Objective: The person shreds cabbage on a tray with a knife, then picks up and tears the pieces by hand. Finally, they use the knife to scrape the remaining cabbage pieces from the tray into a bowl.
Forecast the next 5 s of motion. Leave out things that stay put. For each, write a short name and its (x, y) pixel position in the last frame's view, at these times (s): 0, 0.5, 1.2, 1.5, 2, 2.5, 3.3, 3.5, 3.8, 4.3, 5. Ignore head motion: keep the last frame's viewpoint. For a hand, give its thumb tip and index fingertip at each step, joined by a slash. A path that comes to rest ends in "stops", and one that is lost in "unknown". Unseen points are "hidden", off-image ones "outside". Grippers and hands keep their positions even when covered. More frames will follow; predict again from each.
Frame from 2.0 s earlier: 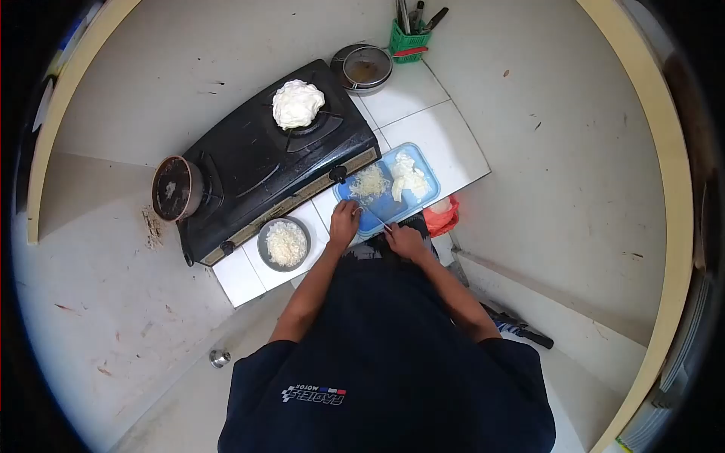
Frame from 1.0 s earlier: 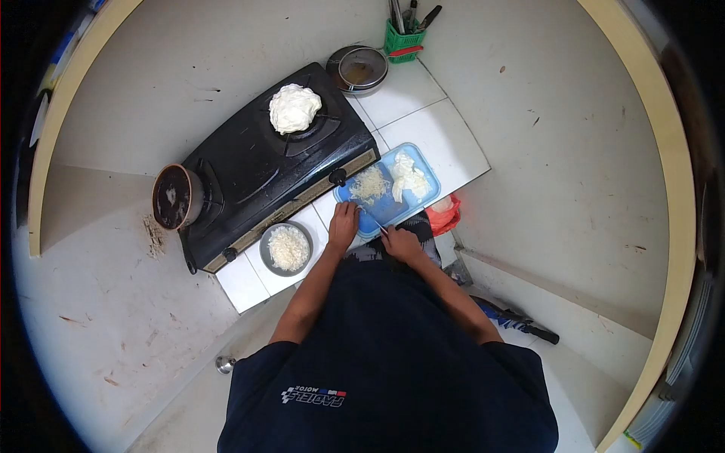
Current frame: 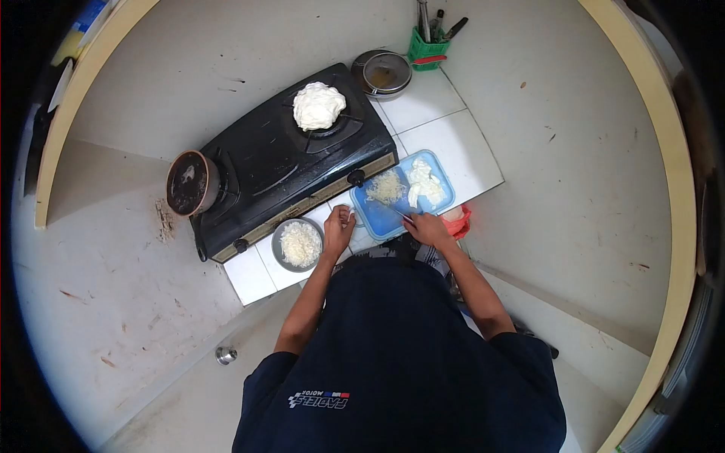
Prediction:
small piece of cabbage leaf: (347, 219) (343, 218) (378, 210) stops
left hand: (354, 217)/(348, 209) (350, 215)/(346, 208) (378, 213)/(379, 207) (378, 209)/(378, 206) stops
right hand: (403, 224)/(413, 224) (394, 218)/(403, 221) (404, 230)/(411, 231) (403, 235)/(409, 237) (400, 235)/(408, 238) stops

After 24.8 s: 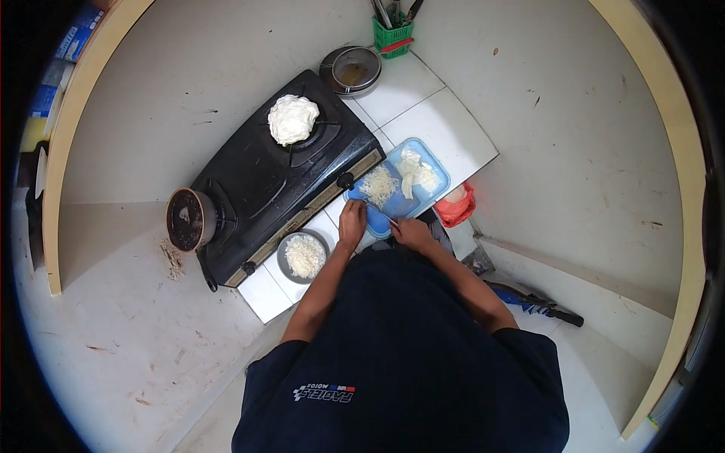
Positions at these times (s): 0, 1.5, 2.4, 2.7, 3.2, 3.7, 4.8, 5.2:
right hand: (391, 227)/(400, 225) (384, 226)/(394, 225) (386, 226)/(397, 225) (389, 229)/(400, 228) (385, 228)/(395, 227) (385, 229)/(396, 227) (387, 228)/(398, 227) (398, 214)/(407, 211)

